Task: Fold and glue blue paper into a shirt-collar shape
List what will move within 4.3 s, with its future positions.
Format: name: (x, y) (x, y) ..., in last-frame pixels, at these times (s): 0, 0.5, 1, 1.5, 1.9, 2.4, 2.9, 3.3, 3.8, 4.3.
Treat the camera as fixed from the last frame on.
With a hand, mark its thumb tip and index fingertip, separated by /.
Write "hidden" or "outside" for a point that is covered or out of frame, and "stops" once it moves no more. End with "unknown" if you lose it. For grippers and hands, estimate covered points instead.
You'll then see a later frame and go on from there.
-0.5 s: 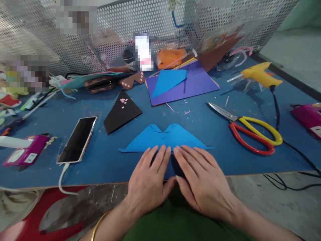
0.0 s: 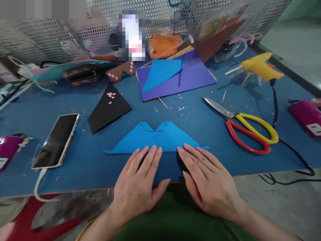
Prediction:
left hand: (167, 176)/(162, 150) (168, 177)/(162, 151) (164, 181)/(161, 153) (127, 173)/(126, 153) (120, 173)/(117, 152) (119, 174)/(115, 152) (120, 167)/(117, 153) (130, 169)/(122, 151) (156, 163)/(158, 150) (134, 157)/(140, 152)
right hand: (185, 173)/(179, 152) (213, 172)/(211, 151) (162, 182)/(158, 160) (194, 171)/(190, 151) (195, 171)/(191, 151) (201, 170)/(198, 150) (200, 166)/(197, 150) (198, 169)/(196, 151) (180, 161)/(172, 150) (179, 156)/(173, 149)

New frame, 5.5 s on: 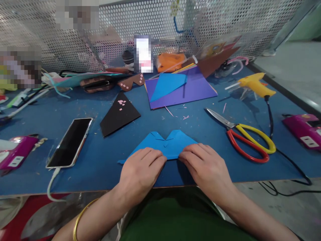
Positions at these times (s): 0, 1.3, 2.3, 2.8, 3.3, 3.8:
left hand: (164, 160)/(166, 161) (165, 151)/(164, 158) (173, 156)/(174, 157) (183, 179)/(178, 158) (189, 178)/(186, 153) (188, 176)/(185, 153)
right hand: (184, 156)/(179, 159) (182, 150)/(182, 157) (183, 151)/(183, 155) (184, 150)/(185, 156) (191, 150)/(192, 154) (192, 149)/(192, 149)

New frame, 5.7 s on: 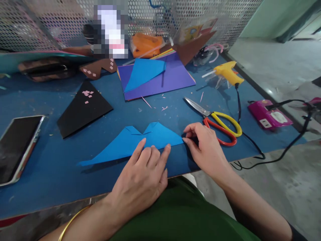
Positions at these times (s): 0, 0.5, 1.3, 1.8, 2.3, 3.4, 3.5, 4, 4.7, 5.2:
folded blue paper collar: (143, 139) (144, 140) (141, 142) (142, 142) (144, 142) (142, 143) stops
left hand: (166, 167)/(171, 146) (166, 168)/(168, 144) (145, 164)/(150, 152) (140, 152)/(138, 157) (138, 148)/(134, 156) (120, 152)/(115, 160) (119, 152)/(114, 160) (108, 154)/(101, 162) (95, 157)/(90, 162) (145, 175)/(143, 154)
right hand: (187, 138)/(185, 134) (176, 162)/(169, 149) (157, 171)/(153, 152) (156, 172)/(149, 153) (156, 171)/(148, 152) (147, 175)/(142, 152) (147, 176)/(141, 154) (147, 175)/(141, 153) stops

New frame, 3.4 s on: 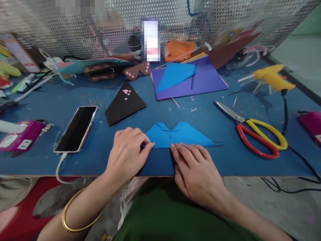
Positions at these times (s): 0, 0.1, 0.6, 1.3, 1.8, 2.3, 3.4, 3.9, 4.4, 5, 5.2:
folded blue paper collar: (172, 137) (171, 137) (172, 137) (172, 138) (171, 138) (171, 139) (167, 138) (164, 133) (166, 133) (168, 135) (169, 134)
left hand: (152, 141)/(147, 148) (151, 141)/(146, 148) (142, 142)/(135, 148) (131, 142)/(126, 146) (173, 165)/(172, 147) (147, 162)/(143, 146) (129, 154)/(133, 158) (132, 152)/(132, 158) (133, 159)/(141, 154) (142, 167)/(147, 151) (141, 167)/(149, 149)
right hand: (174, 167)/(170, 145) (175, 167)/(170, 146) (175, 166)/(170, 146) (175, 166)/(170, 146) (176, 165)/(170, 147) (177, 165)/(171, 148) (164, 155)/(161, 149) (148, 149)/(148, 155) (148, 148)/(147, 154) (181, 158)/(177, 141) (203, 148)/(201, 133)

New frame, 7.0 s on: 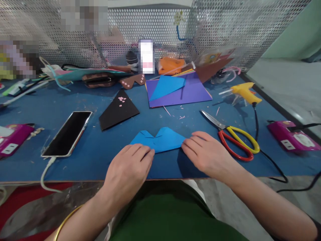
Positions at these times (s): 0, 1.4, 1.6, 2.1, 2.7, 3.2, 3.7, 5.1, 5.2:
left hand: (153, 156)/(156, 152) (164, 150)/(166, 154) (163, 149)/(165, 154) (163, 147)/(161, 154) (169, 152)/(174, 149) (170, 162)/(176, 148) (165, 159)/(170, 150) (153, 149)/(147, 156) (150, 150)/(145, 157)
right hand: (187, 148)/(183, 150) (187, 144)/(185, 150) (187, 145)/(185, 150) (187, 145)/(186, 148) (185, 145)/(187, 144) (198, 141)/(192, 138) (184, 161)/(179, 147) (166, 169)/(161, 151) (165, 169)/(161, 152)

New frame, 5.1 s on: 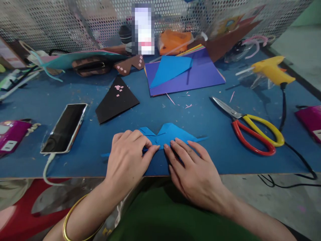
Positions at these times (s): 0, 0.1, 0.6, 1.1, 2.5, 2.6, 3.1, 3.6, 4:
left hand: (155, 144)/(149, 152) (152, 146)/(147, 153) (146, 147)/(142, 155) (146, 145)/(139, 153) (132, 150)/(124, 156) (133, 150)/(123, 155) (131, 150)/(123, 156) (125, 151)/(125, 152) (130, 173)/(136, 154)
right hand: (170, 166)/(164, 146) (169, 166)/(164, 146) (160, 172)/(152, 151) (161, 171)/(153, 151) (155, 172)/(148, 151) (155, 173)/(146, 152) (137, 178)/(134, 154) stops

